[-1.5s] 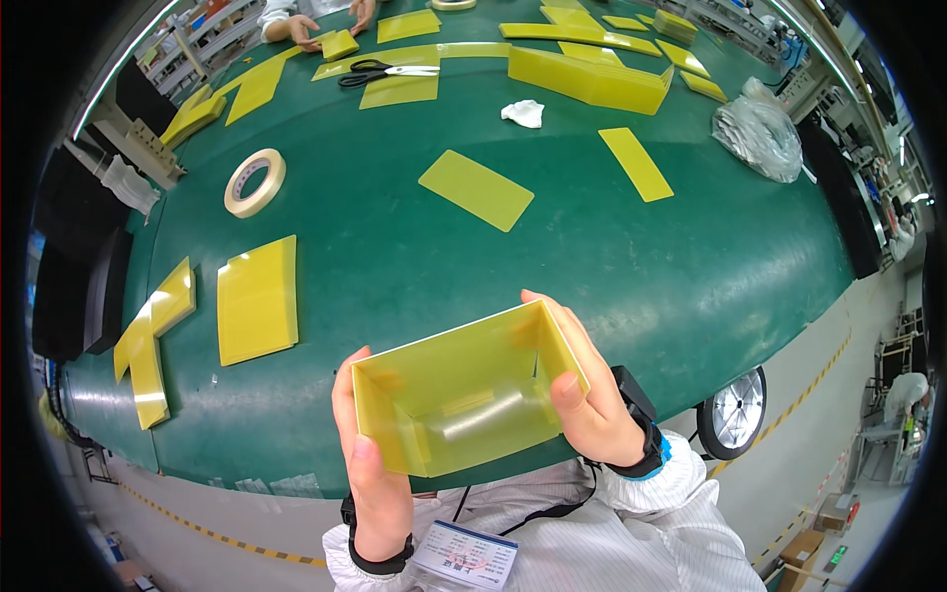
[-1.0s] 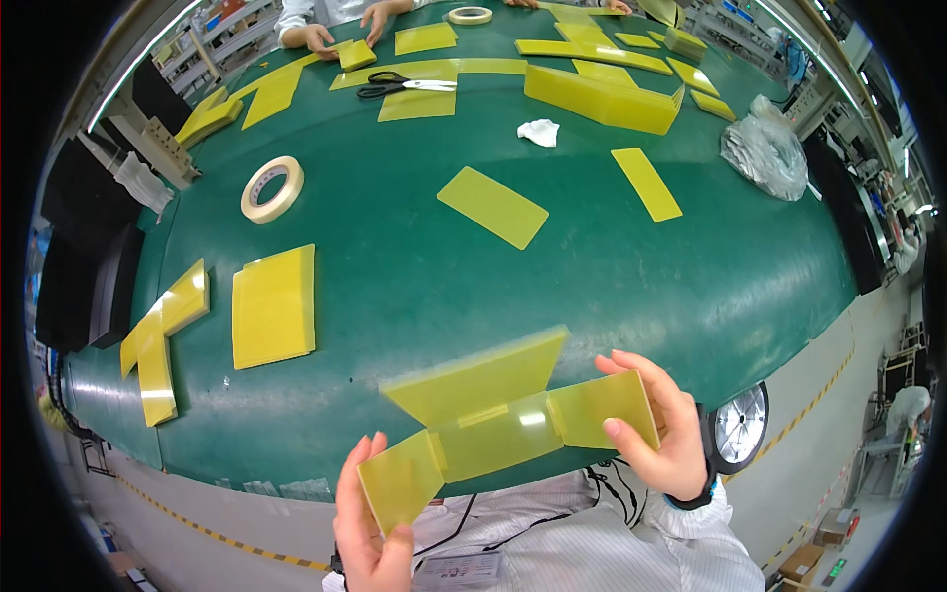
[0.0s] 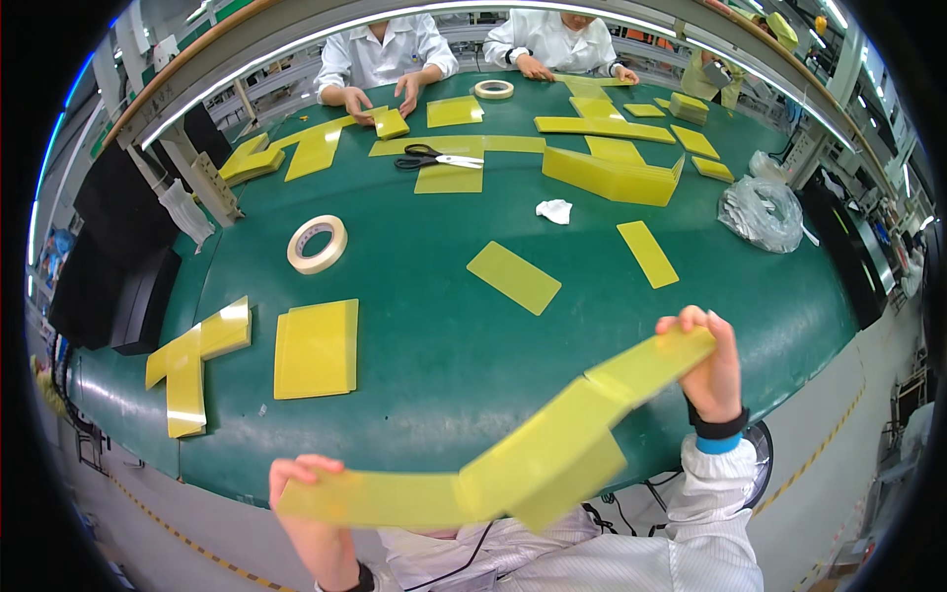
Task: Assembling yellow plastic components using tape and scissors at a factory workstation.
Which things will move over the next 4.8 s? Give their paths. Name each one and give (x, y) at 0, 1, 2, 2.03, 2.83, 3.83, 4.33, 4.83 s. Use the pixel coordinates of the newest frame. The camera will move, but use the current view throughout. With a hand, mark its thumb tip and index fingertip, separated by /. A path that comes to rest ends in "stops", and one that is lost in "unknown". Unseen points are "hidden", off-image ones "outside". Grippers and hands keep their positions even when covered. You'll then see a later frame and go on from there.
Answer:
T-shaped taped yellow plastic assembly: (545, 451) (515, 432) (545, 439) (545, 438) (528, 433) (544, 472) (542, 483) (494, 467)
left hand: (340, 494)/(311, 478) (509, 527)/(499, 491) (548, 518)/(503, 475) (550, 521)/(509, 476) (489, 510)/(468, 475) (482, 511)/(440, 465) (487, 521)/(444, 447) (462, 511)/(402, 446)
right hand: (713, 314)/(693, 331) (576, 496)/(589, 432) (543, 514)/(562, 440) (547, 511)/(561, 455) (548, 448)/(579, 375) (608, 425)/(588, 412) (599, 446)/(577, 421) (531, 497)/(555, 401)

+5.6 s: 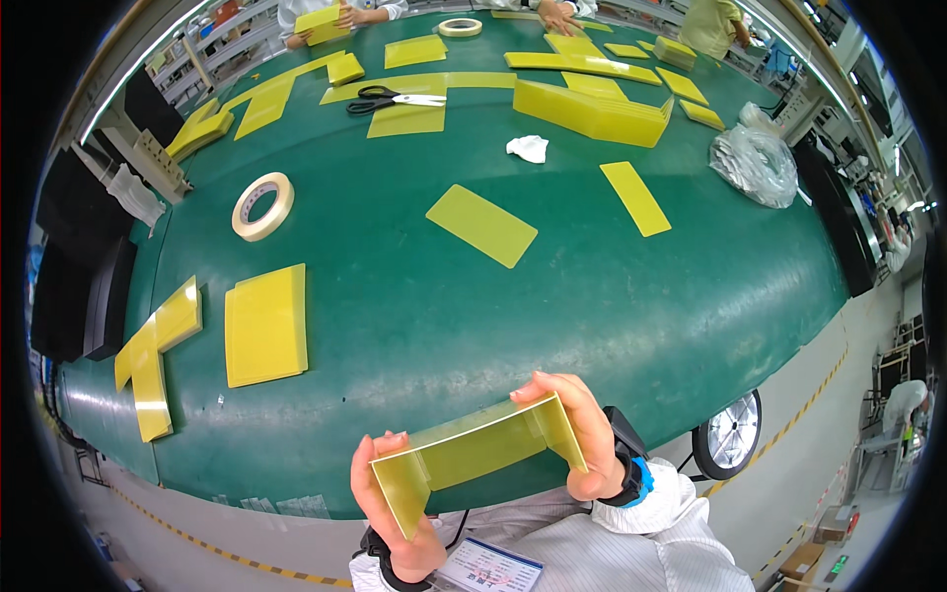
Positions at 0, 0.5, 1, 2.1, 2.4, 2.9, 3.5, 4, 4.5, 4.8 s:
T-shaped taped yellow plastic assembly: (479, 450) (472, 456) (474, 446) (471, 443) (474, 442) (467, 444) (468, 442) (471, 441) (471, 436) (465, 436)
left hand: (390, 548)/(357, 434) (392, 548)/(362, 439) (410, 470)/(361, 426) (427, 484)/(353, 436) (412, 471)/(342, 431) (400, 467)/(330, 433) (398, 491)/(354, 427) (396, 449)/(367, 434) (393, 443)/(372, 437) (382, 450)/(359, 437)
right hand: (589, 494)/(537, 373) (594, 499)/(557, 376) (532, 411)/(549, 353) (529, 432)/(557, 386) (532, 430)/(546, 382) (525, 446)/(533, 392) (535, 435)/(545, 378) (522, 446)/(552, 372) stops

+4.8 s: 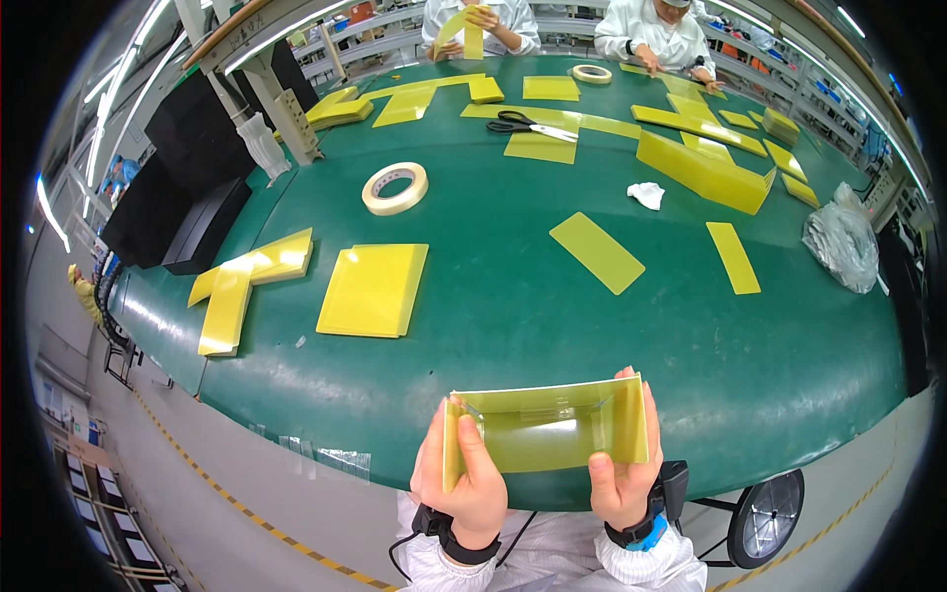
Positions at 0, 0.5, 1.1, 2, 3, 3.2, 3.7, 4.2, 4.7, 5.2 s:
left hand: (459, 419)/(441, 400) (461, 416)/(444, 393) (455, 416)/(440, 394) (473, 408)/(441, 388) (460, 418)/(444, 394) (463, 419)/(448, 395) (459, 419)/(446, 397) (459, 420)/(446, 398) (463, 421)/(450, 397) (459, 435)/(415, 399)

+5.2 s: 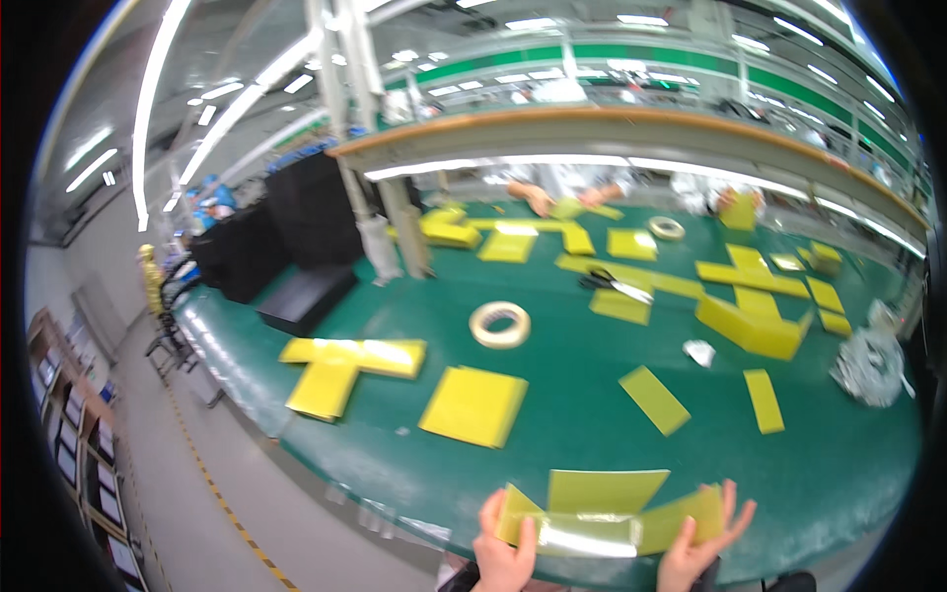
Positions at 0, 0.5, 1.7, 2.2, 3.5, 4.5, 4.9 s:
T-shaped taped yellow plastic assembly: (599, 518) (554, 514) (304, 336) (337, 350) (359, 369) (345, 373) (361, 380)
left hand: (529, 522)/(502, 492) (505, 534)/(500, 514) (302, 424)/(299, 420) (314, 426)/(301, 422) unknown
right hand: (688, 522)/(744, 495) (608, 572)/(613, 532) (313, 314)/(291, 301) (326, 311)/(326, 304) (365, 349)/(352, 331) (341, 347)/(319, 332) (356, 358)/(351, 332)

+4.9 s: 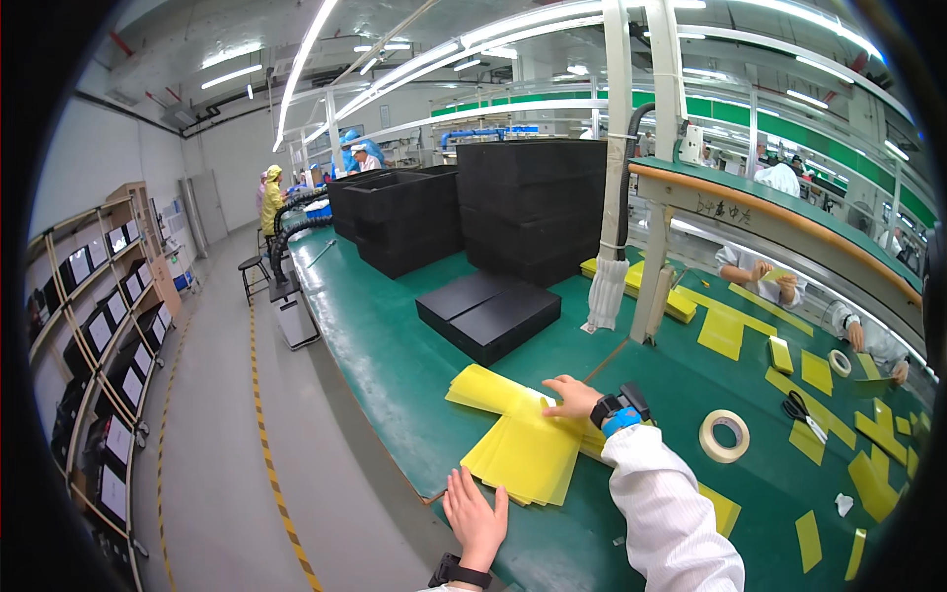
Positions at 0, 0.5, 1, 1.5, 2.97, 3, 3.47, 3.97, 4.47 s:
left hand: (504, 490)/(461, 470) (529, 499)/(470, 462) (537, 498)/(479, 460) (537, 495)/(488, 449) (530, 499)/(500, 450) (530, 501)/(501, 451) (526, 499)/(498, 452) (489, 484)/(463, 438) outside
right hand: (546, 412)/(546, 378) (598, 464)/(618, 431) (600, 466)/(618, 436) (598, 464)/(618, 432) (605, 464)/(615, 433) (605, 465)/(615, 433) (601, 467)/(611, 433) outside/(679, 555) outside/(829, 581)

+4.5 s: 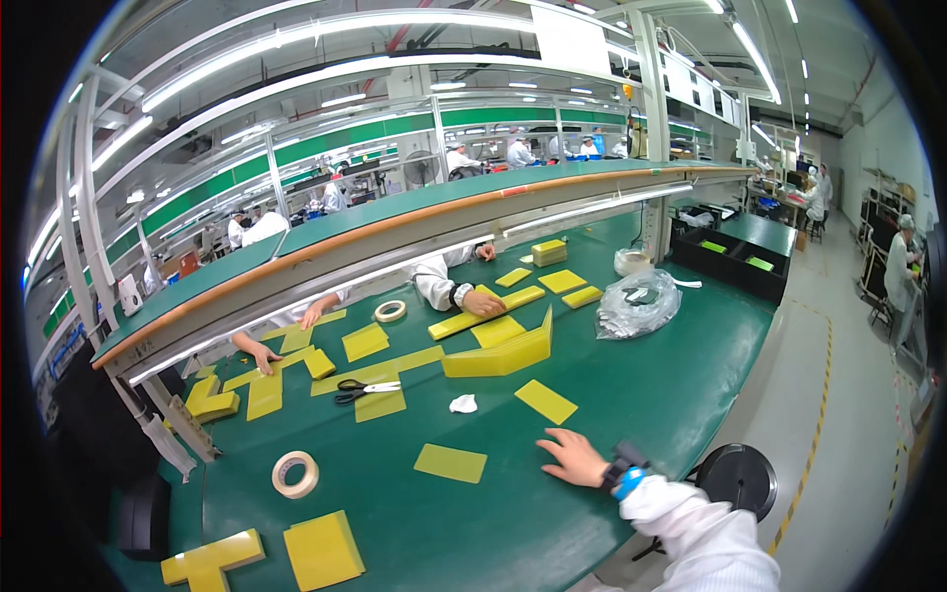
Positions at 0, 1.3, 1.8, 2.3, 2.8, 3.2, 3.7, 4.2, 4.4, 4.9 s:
square yellow plastic sheet: (324, 551) (324, 551) (324, 551) (324, 551) (332, 555) (456, 546) (480, 541) stops
left hand: outside outside outside/(427, 585) outside outside/(446, 590) outside/(447, 590) outside/(461, 587) outside/(464, 588) outside/(463, 582) outside/(469, 581)

